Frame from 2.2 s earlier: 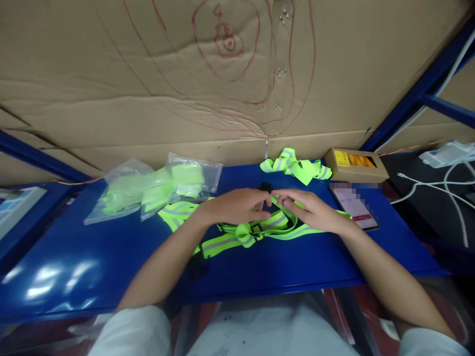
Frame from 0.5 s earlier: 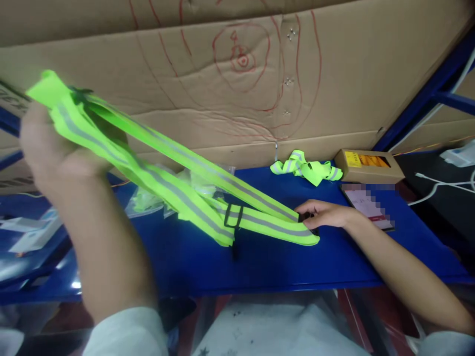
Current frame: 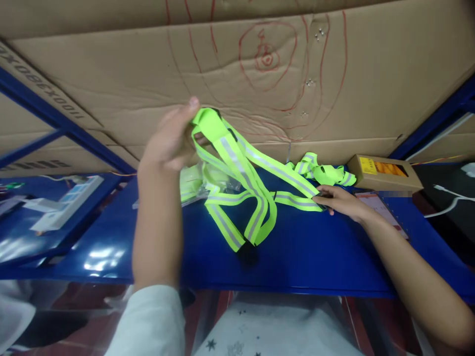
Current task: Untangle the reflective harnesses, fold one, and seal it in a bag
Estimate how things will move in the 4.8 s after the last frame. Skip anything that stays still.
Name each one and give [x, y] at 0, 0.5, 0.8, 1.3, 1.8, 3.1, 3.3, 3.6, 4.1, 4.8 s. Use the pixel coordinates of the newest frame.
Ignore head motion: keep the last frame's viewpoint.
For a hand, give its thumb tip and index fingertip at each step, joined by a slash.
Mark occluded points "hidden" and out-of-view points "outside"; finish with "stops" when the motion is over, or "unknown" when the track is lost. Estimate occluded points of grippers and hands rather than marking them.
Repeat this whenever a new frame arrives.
neon green reflective harness with black buckles: [249, 183] [255, 193] [258, 195] [289, 191] [303, 186] [266, 160] [265, 155] [269, 154] [279, 156] [283, 156]
left hand: [204, 95]/[201, 126] [245, 171]/[249, 145] [274, 181]/[280, 160] [254, 192]/[259, 185] [238, 189]/[243, 185] [177, 120]/[165, 116] [197, 129]/[194, 125] [208, 135]/[206, 134] [219, 143]/[216, 142] [235, 158]/[232, 153]
right hand: [310, 200]/[313, 198] [334, 195]/[331, 188] [268, 183]/[258, 132] [311, 134]/[323, 137] [345, 119]/[354, 119] [369, 87]/[377, 85] [335, 103]/[338, 103] [319, 112]/[323, 114] [321, 106]/[329, 112] [313, 111]/[323, 117]

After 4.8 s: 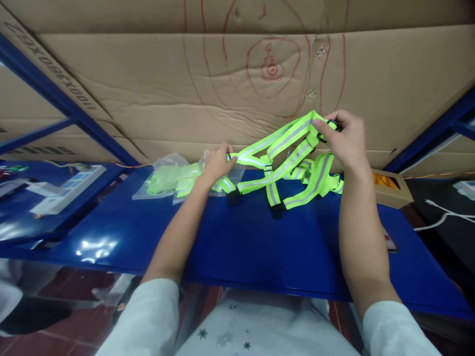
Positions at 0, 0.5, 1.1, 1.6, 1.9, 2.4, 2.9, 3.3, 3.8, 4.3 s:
left hand: [235, 158]/[233, 153] [234, 160]/[232, 156] [192, 119]/[186, 116] [192, 119]/[186, 118] [196, 119]/[192, 117] [209, 128]/[206, 126] [220, 137]/[219, 136] [222, 136]/[217, 136] [220, 134]/[215, 135] [181, 113]/[181, 132]
right hand: [310, 120]/[320, 127] [317, 117]/[322, 124] [374, 104]/[377, 99] [367, 102]/[370, 105] [365, 99]/[367, 105] [355, 106]/[356, 109] [349, 107]/[349, 110] [344, 111]/[345, 115] [341, 114]/[342, 118] [351, 109]/[354, 114]

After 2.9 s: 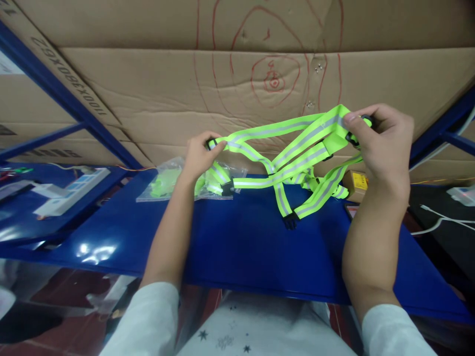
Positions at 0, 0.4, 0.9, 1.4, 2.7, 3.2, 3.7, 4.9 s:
neon green reflective harness with black buckles: [288, 163] [286, 167] [285, 167] [280, 168] [274, 175] [270, 176] [278, 183] [279, 189]
left hand: [225, 143]/[223, 142] [226, 142]/[222, 142] [225, 140]/[220, 141] [193, 122]/[190, 138] [140, 120]/[155, 128] [212, 137]/[205, 137] [238, 153]/[235, 151] [269, 180]/[262, 178]
right hand: [344, 118]/[344, 121] [339, 121]/[340, 125] [337, 123]/[338, 127] [346, 119]/[349, 124] [380, 112]/[373, 130] [327, 129]/[333, 137] [306, 141]/[313, 147] [302, 147]/[308, 155]

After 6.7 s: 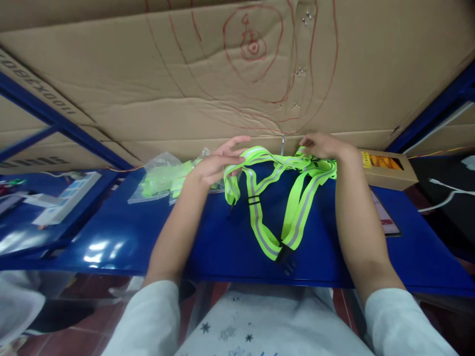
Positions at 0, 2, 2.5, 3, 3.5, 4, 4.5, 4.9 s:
neon green reflective harness with black buckles: [281, 193] [265, 192] [274, 192] [273, 196] [275, 197] [278, 202] [280, 202] [274, 207]
left hand: [246, 163]/[252, 140] [231, 203]/[224, 204] [248, 193]/[243, 193] [253, 202]/[248, 201] [253, 202]/[249, 198] [269, 216]/[267, 214] [270, 216]/[267, 213] [250, 198]/[252, 194]
right hand: [302, 153]/[301, 150] [277, 272]/[263, 260] [268, 241]/[271, 244] [269, 246]/[274, 245] [267, 254]/[274, 255] [269, 256]/[285, 256] [267, 258]/[276, 254] [279, 250]/[270, 236]

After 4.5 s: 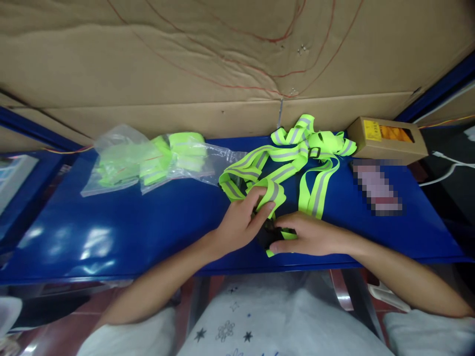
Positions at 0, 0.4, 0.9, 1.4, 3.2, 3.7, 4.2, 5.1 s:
neon green reflective harness with black buckles: [282, 186] [276, 193] [278, 191] [279, 186] [234, 76] [236, 84] [239, 98] [250, 197]
left hand: [271, 205]/[268, 201] [247, 184]/[247, 177] [253, 230]/[272, 203] [253, 220]/[277, 204] unknown
right hand: [269, 251]/[278, 243] [283, 241]/[272, 226] [297, 207]/[293, 213] [297, 199]/[291, 198] [304, 197]/[289, 188] unknown

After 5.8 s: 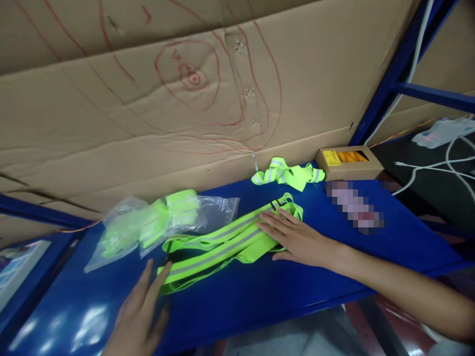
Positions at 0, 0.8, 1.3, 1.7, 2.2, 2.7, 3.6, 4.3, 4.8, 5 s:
neon green reflective harness with black buckles: [230, 242] [232, 239] [235, 237] [236, 240] [234, 242] [236, 232] [258, 245] [261, 244] [263, 238] [262, 239]
left hand: [165, 301]/[168, 266] [192, 281]/[181, 246] [193, 271]/[190, 236] [201, 274]/[199, 248] [192, 279]/[189, 276] [208, 276]/[205, 273] [242, 265]/[247, 274] [249, 323]/[255, 300] [254, 307]/[249, 289] [257, 309]/[258, 293]
right hand: [272, 261]/[256, 224] [335, 205]/[332, 183] [284, 242]/[270, 212] [259, 266]/[236, 221] [267, 251]/[250, 221] [275, 206]/[255, 194] [275, 335]/[262, 292] [282, 314]/[265, 300] [283, 302]/[272, 296] [283, 304]/[265, 292]

